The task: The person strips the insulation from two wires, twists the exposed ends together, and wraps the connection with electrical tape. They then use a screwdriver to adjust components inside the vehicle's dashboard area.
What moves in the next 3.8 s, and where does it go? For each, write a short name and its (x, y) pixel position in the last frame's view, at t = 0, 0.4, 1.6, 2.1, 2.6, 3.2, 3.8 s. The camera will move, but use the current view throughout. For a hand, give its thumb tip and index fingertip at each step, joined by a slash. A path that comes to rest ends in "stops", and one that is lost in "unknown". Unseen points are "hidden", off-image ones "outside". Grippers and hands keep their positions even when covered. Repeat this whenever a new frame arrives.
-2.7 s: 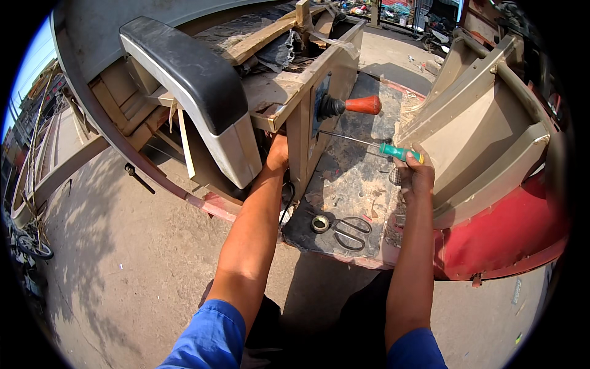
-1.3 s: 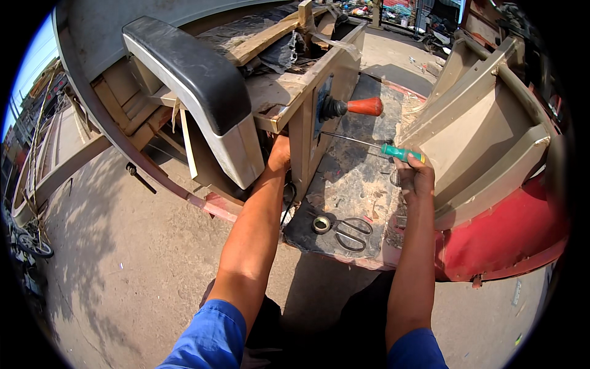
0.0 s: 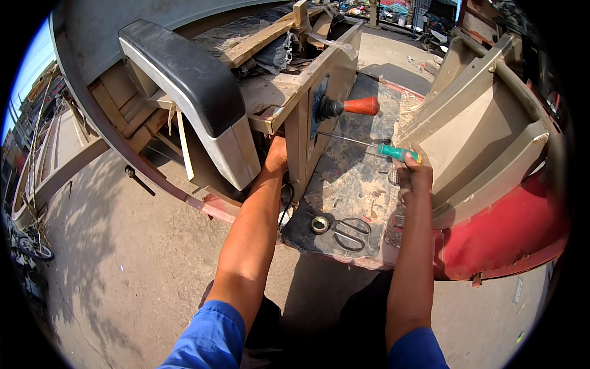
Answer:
right hand: (412, 147)/(411, 146) (412, 148)/(409, 145) (402, 155)/(403, 152) (409, 150)/(408, 145) (402, 155)/(403, 152) (408, 151)/(406, 148) (410, 148)/(408, 145)

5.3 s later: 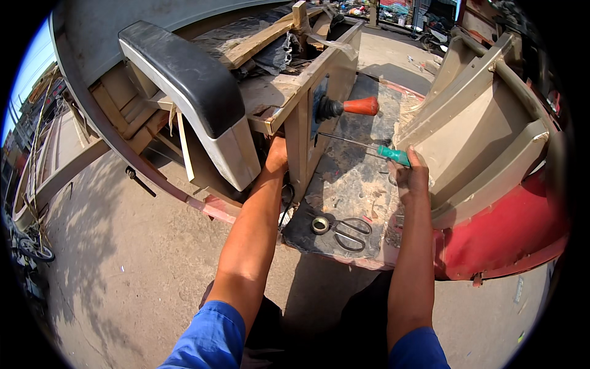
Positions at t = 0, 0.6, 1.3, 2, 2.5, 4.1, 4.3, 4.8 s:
green-handled screwdriver: (378, 149) (380, 150) (379, 148) (377, 154) (372, 154) (367, 191) (369, 197) (352, 213)
small gray metal component: hidden hidden hidden hidden (272, 142) (263, 233) (270, 229) (284, 223)
left hand: (308, 139)/(303, 124) (304, 135)/(304, 129) (301, 134)/(304, 128) (296, 132)/(290, 126) (268, 145)/(268, 143) (257, 218)/(264, 219) (263, 215)/(268, 217) (279, 210)/(286, 216)
right hand: (406, 152)/(405, 148) (413, 148)/(410, 147) (412, 148)/(407, 147) (404, 154)/(399, 156) (398, 155)/(396, 153) (378, 200)/(389, 195) (373, 189)/(379, 186) (293, 224)/(291, 212)

